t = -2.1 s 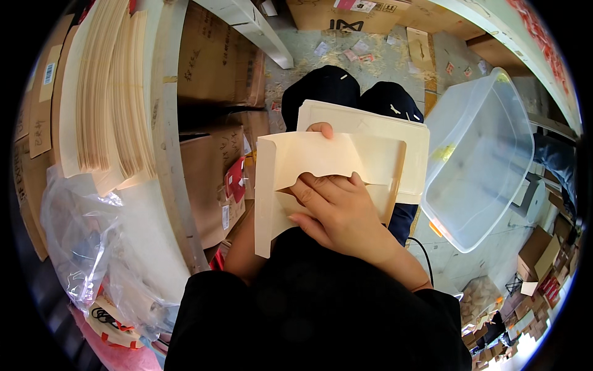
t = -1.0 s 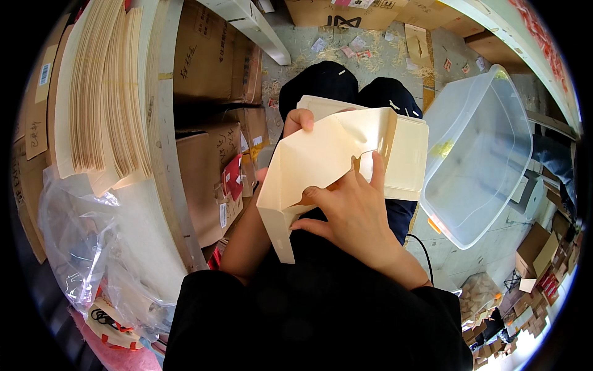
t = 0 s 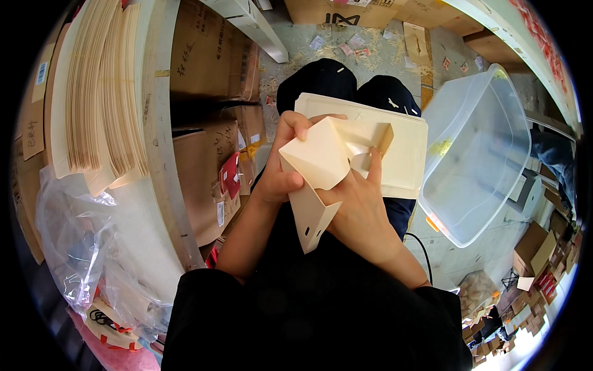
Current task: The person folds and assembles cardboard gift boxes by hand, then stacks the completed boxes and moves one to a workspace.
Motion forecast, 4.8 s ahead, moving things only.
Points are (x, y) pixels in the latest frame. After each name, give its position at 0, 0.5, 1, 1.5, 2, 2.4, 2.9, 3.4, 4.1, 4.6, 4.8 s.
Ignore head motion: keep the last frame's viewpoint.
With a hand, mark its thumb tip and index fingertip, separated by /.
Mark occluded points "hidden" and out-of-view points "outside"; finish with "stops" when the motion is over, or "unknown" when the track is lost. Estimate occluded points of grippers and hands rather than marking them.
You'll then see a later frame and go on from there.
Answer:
cream cardboard gift box: (326, 165) (312, 146) (321, 129) (329, 129) (303, 134) (304, 128) (307, 148) (322, 148) hidden hidden hidden
small stack of flat cream box blanks: (380, 153) (380, 153) (380, 153) (380, 153) (380, 153) (380, 153) (380, 153) (380, 153) (353, 148) (358, 145) (362, 146)
left hand: (299, 181)/(304, 129) (249, 138)/(270, 98) (280, 146)/(286, 83) (303, 134)/(285, 83) (275, 111)/(297, 92) (268, 102)/(287, 84) (250, 109)/(276, 118) (271, 125)/(289, 112) unknown
right hand: (314, 204)/(310, 193) (335, 198)/(336, 175) (342, 185)/(350, 180) (403, 161)/(417, 134) (349, 158)/(348, 130) (321, 161)/(338, 117) (320, 175)/(328, 127) (337, 183)/(355, 114) (394, 158)/(413, 130) (406, 154)/(425, 139) (413, 157)/(432, 139)

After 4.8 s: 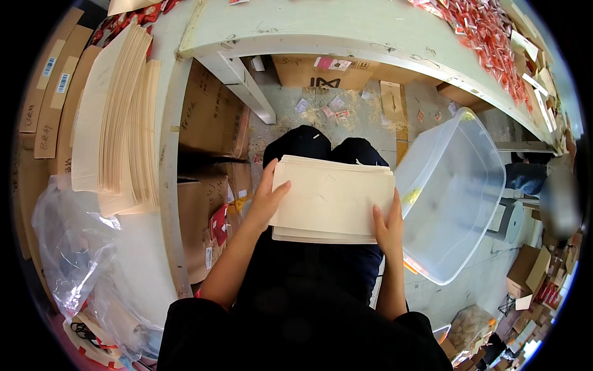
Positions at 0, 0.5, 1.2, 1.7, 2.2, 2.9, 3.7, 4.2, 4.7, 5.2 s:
cream cardboard gift box: hidden hidden hidden hidden (339, 223) (307, 175) (299, 152) (293, 143) (297, 149) (293, 150)
small stack of flat cream box blanks: (332, 199) (337, 204) (340, 225) (339, 226) (340, 222) (327, 229) stops
left hand: (288, 184)/(278, 161) (293, 191)/(291, 162) (299, 211)/(302, 187) (305, 199)/(307, 190) (299, 182)/(302, 185) (287, 186)/(301, 175) (331, 213)/(337, 203) (327, 215)/(327, 195) (322, 209)/(323, 180) (321, 203)/(321, 176)
right hand: (378, 206)/(396, 190) (394, 205)/(396, 208) (395, 226)/(403, 224) (397, 223)/(407, 213) (395, 225)/(402, 218) (344, 203)/(344, 190) (360, 191)/(355, 183) (349, 205)/(350, 188) (344, 205)/(346, 191) (350, 189)/(345, 172)

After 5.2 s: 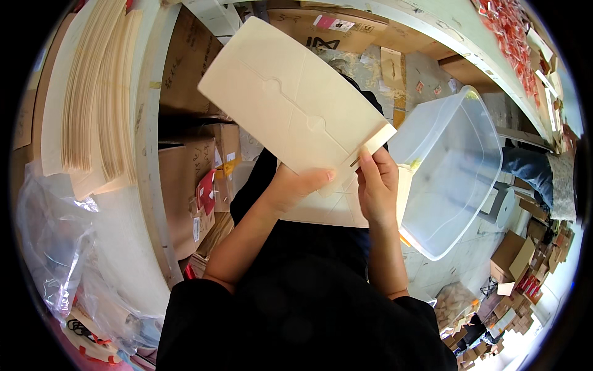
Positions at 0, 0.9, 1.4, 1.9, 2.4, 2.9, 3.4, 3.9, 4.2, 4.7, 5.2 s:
cream cardboard gift box: (296, 107) (297, 106) (292, 108) (340, 160) (354, 172) (363, 91) (318, 95) (327, 107) (302, 122) (311, 140) (312, 131)
left hand: (328, 170)/(327, 138) (326, 167)/(327, 139) (336, 171)/(332, 140) (195, 152)/(272, 134) (279, 141)/(304, 132) (328, 159)/(338, 151) (329, 180)/(332, 162) (332, 181)/(335, 154) (297, 143)/(300, 120) (308, 167)/(318, 140) (302, 153)/(305, 138)
right hand: (363, 156)/(356, 136) (356, 158)/(356, 154) (395, 150)/(387, 134) (425, 153)/(415, 166) (445, 157)/(425, 157) (363, 175)/(360, 166) (351, 176)/(350, 160) (377, 158)/(373, 139) (355, 163)/(370, 131) (322, 173)/(369, 110) (336, 185)/(352, 157)

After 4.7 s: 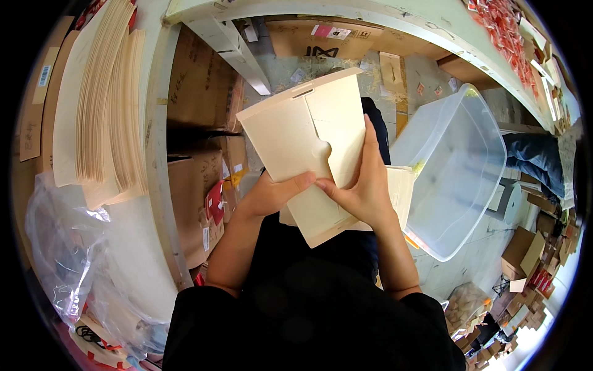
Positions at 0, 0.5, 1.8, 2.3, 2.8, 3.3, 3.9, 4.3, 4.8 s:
cream cardboard gift box: (310, 148) (312, 140) (320, 154) (304, 187) (319, 189) (307, 191) (292, 176) (294, 178) (311, 186)
left hand: (309, 175)/(318, 149) (304, 162)/(307, 147) (245, 192)/(282, 146) (283, 142)/(320, 151) (262, 176)/(304, 152) (280, 186)/(290, 146) (286, 172)/(273, 137) (272, 164)/(266, 135) (278, 154)/(297, 155)
right hand: (323, 180)/(364, 116) (336, 191)/(349, 163) (325, 186)/(331, 185) (295, 231)/(299, 219) (295, 232)/(288, 206) (308, 221)/(302, 196) (321, 188)/(336, 154) (337, 184)/(327, 165) (355, 171)/(339, 160)

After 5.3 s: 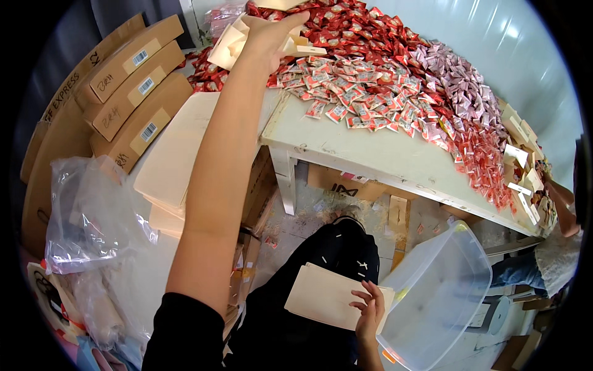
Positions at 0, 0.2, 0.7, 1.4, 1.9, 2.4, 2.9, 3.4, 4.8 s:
cream cardboard gift box: (276, 4) (287, 16) hidden hidden hidden hidden hidden hidden hidden
cream cardboard gift box blank: hidden hidden hidden hidden (337, 303) (343, 303) (341, 248) (344, 256) (340, 248)
left hand: (305, 19)/(275, 19) (306, 85)/(284, 72) (311, 272)/(305, 256) (304, 266)/(305, 255) (304, 264)/(308, 256) (302, 263)/(304, 254) (323, 275)/(329, 265) (330, 273)/(335, 267) (338, 288)/(342, 278)
right hand: (374, 297)/(371, 282) (390, 300)/(396, 291) (376, 302)/(392, 295) (381, 305)/(395, 296) (385, 319)/(388, 305) (393, 302)/(393, 299) (368, 286)/(369, 287) (361, 295)/(367, 280) (364, 285)/(364, 276)

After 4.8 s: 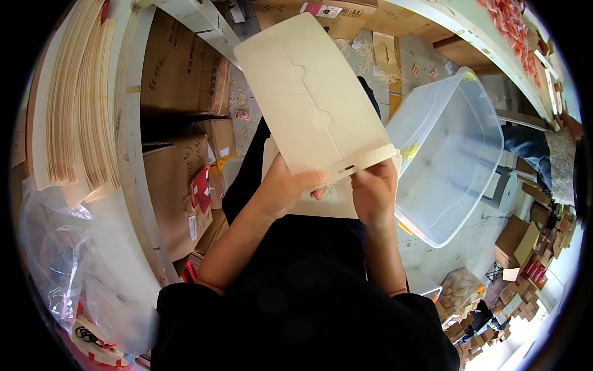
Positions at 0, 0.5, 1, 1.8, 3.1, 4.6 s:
cream cardboard gift box blank: (313, 104) (314, 102) (319, 152) (335, 110) (315, 118) (325, 142)
left hand: (326, 172)/(328, 151) (292, 182)/(326, 161) (234, 144)/(279, 140) (285, 142)/(315, 133) (316, 186)/(318, 150) (315, 172)/(315, 152)
right hand: (365, 158)/(362, 142) (402, 135)/(385, 138) (409, 139)/(400, 154) (404, 153)/(388, 144) (358, 149)/(361, 128) (324, 169)/(330, 147)

